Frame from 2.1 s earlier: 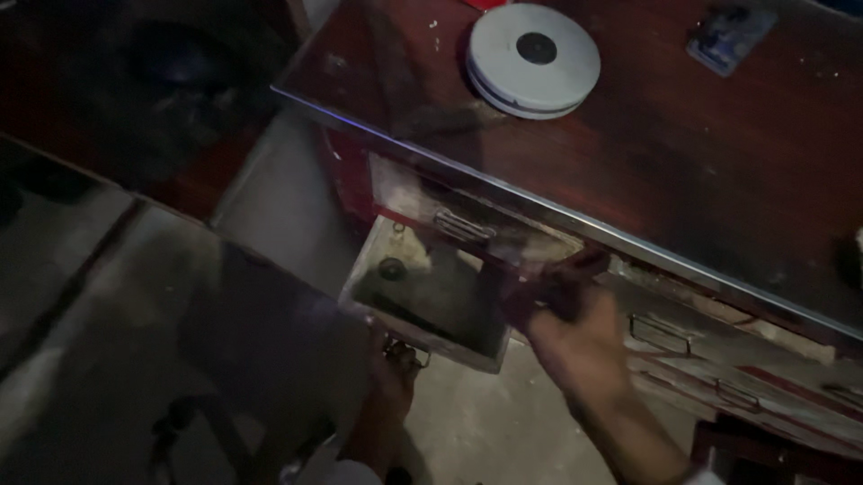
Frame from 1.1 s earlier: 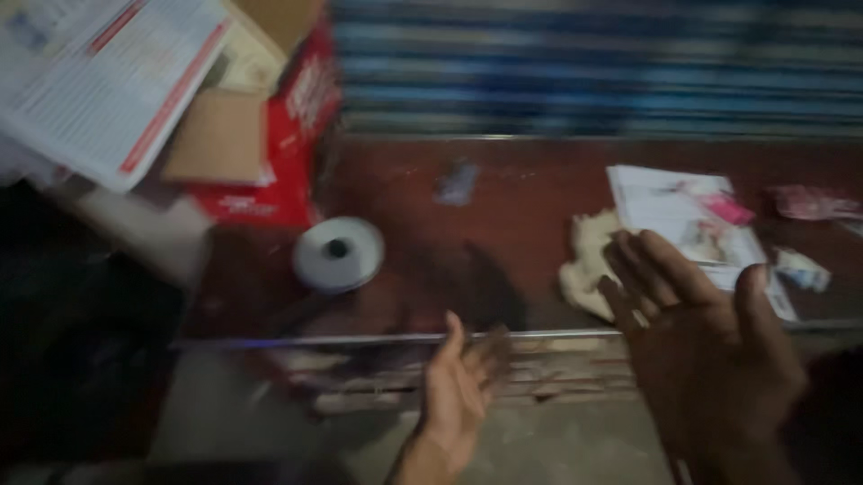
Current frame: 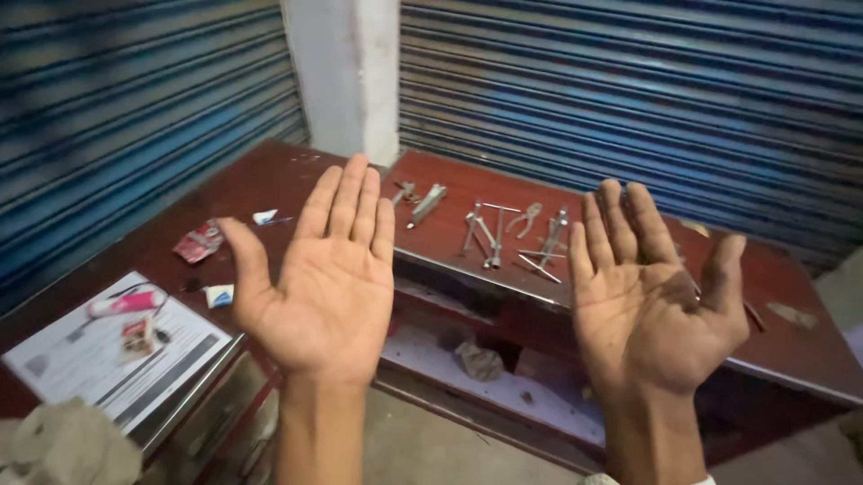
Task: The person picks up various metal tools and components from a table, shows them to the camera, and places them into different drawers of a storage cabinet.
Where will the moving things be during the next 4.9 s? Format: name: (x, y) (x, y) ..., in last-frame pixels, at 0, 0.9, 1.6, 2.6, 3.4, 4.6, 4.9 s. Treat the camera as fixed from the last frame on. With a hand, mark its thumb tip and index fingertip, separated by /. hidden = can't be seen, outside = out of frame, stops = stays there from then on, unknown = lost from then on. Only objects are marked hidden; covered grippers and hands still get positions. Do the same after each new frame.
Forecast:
short metal rod piece: (533, 261) (645, 246) hidden hidden (828, 166) (805, 208) (862, 404)
left hand: (223, 225)/(345, 165) (533, 150)/(593, 149) (703, 133)/(735, 137) (778, 245)/(751, 244) (833, 150)/(824, 151) (791, 227)/(764, 227) (858, 460)/(811, 441)
right hand: (739, 238)/(627, 191) (857, 245)/(768, 210) outside outside outside (808, 198)/(781, 197) (850, 360)/(799, 354)

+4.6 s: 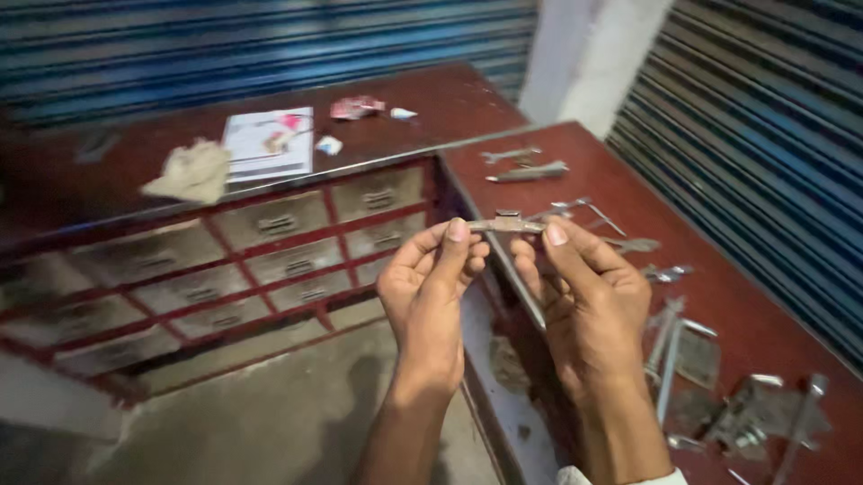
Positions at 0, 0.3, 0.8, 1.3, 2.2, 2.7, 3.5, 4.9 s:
small wooden drawer with metal handle: (70, 321) (70, 321) (70, 321) (70, 321) (39, 321) (72, 340) (74, 359) hidden
short metal rod piece: (502, 225) (241, 306) outside outside outside outside hidden hidden
left hand: (457, 229)/(465, 228) (181, 325)/(206, 315) outside outside outside outside/(6, 328) (9, 366)/(19, 365) outside/(78, 8)
right hand: (557, 235)/(548, 224) (293, 308)/(296, 292) outside outside outside outside (5, 274)/outside (35, 61)/(143, 60)

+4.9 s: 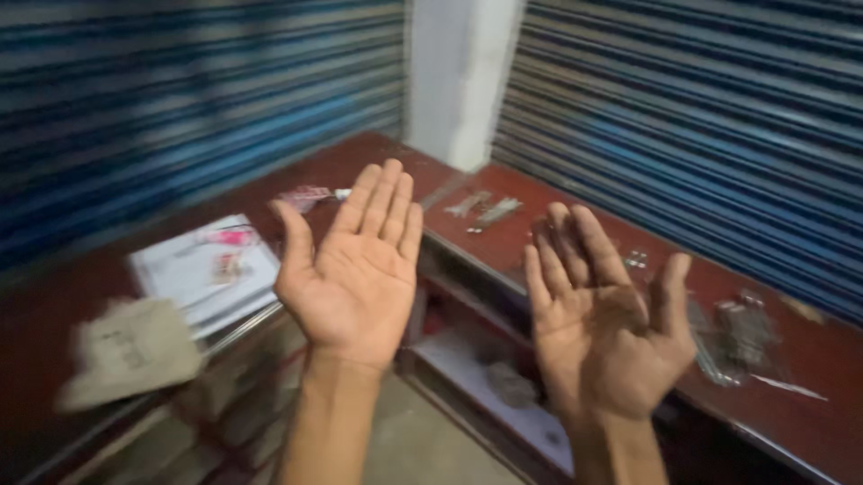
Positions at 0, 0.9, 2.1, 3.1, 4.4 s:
T-handle socket wrench: (771, 353) (771, 353) (709, 343) outside (568, 335)
left hand: (272, 203)/(381, 164) (721, 118)/(785, 136) (817, 259)/(790, 250) outside (855, 433)/(780, 391)
right hand: (690, 255)/(572, 214) outside outside outside outside

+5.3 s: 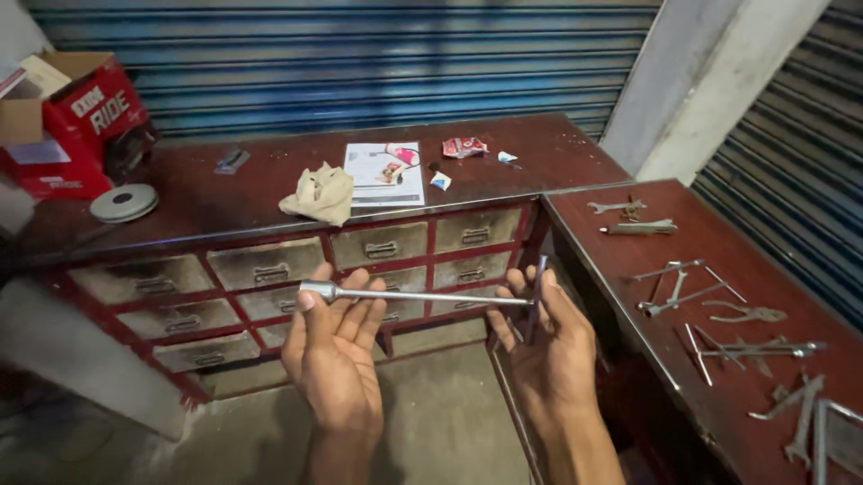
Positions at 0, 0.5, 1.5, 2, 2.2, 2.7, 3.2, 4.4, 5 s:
small wooden drawer with metal handle: (208, 353) (208, 353) (208, 353) (208, 353) (208, 353) (208, 353) (203, 328) (199, 340) (201, 346)
T-handle socket wrench: (425, 296) (404, 273) (101, 306) (71, 279) (85, 258) (138, 280) (171, 308) (186, 330) (185, 327)
left hand: (301, 295)/(324, 269) (298, 286)/(288, 283) outside outside outside/(2, 289) (53, 297)/(63, 305) (133, 348)/(158, 336) (158, 351)/(173, 343) (159, 364)/(171, 354)
right hand: (553, 278)/(533, 272) (520, 235)/(498, 242) (205, 249)/(198, 255) (157, 228)/(150, 236) (156, 216)/(151, 226) (173, 245)/(177, 257) (202, 282)/(204, 295) (193, 296)/(194, 302) (178, 306)/(179, 309)

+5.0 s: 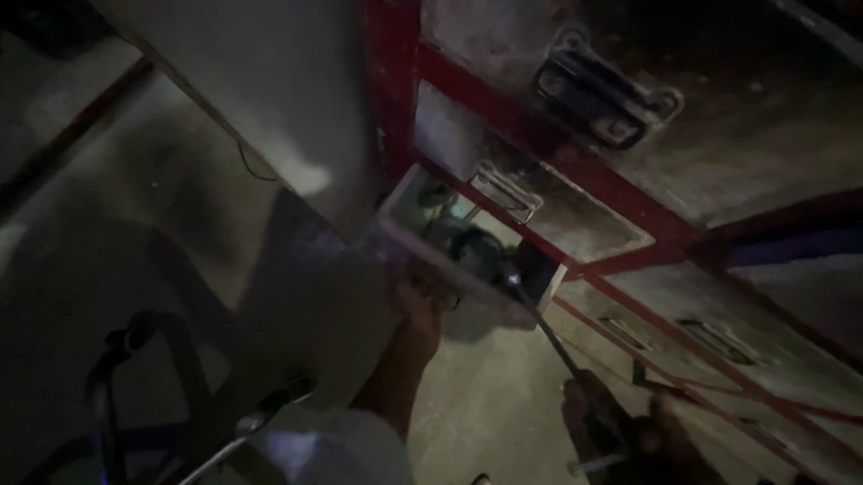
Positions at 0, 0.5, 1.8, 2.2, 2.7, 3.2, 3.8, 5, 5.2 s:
small wooden drawer with metal handle: (462, 259) (448, 289) (522, 237) hidden hidden hidden hidden hidden hidden
T-handle socket wrench: (560, 350) (489, 244) hidden hidden hidden hidden hidden hidden hidden
left hand: (393, 265)/(422, 257) (369, 307)/(388, 318) (461, 206)/(476, 232) unknown
right hand: (602, 266)/(582, 265) (524, 279)/(509, 271) (789, 242)/(712, 232) unknown

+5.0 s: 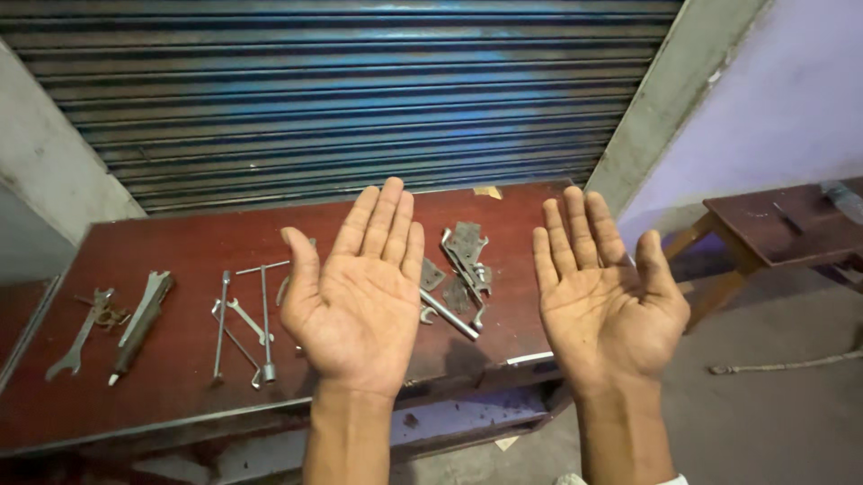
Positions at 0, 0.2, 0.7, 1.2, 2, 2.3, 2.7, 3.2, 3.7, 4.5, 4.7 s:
silver double open-ended spanner: (475, 263) (475, 263) (475, 263) (505, 231) (497, 162) (500, 146) (452, 167) (374, 224) outside hidden hidden
left hand: (281, 231)/(380, 186) (307, 187)/(388, 155) (408, 144)/(443, 131) (407, 168)/(411, 168) (438, 139)/(434, 138) (478, 129)/(485, 131) (437, 146)/(422, 145) (381, 249)/(353, 243) outside unknown
right hand: (654, 232)/(594, 199) (653, 203)/(595, 173) (632, 135)/(592, 131) (508, 231)/(513, 223) (507, 145)/(503, 151) (523, 118)/(551, 98) (520, 125)/(508, 131) (475, 170)/(453, 164) outside unknown

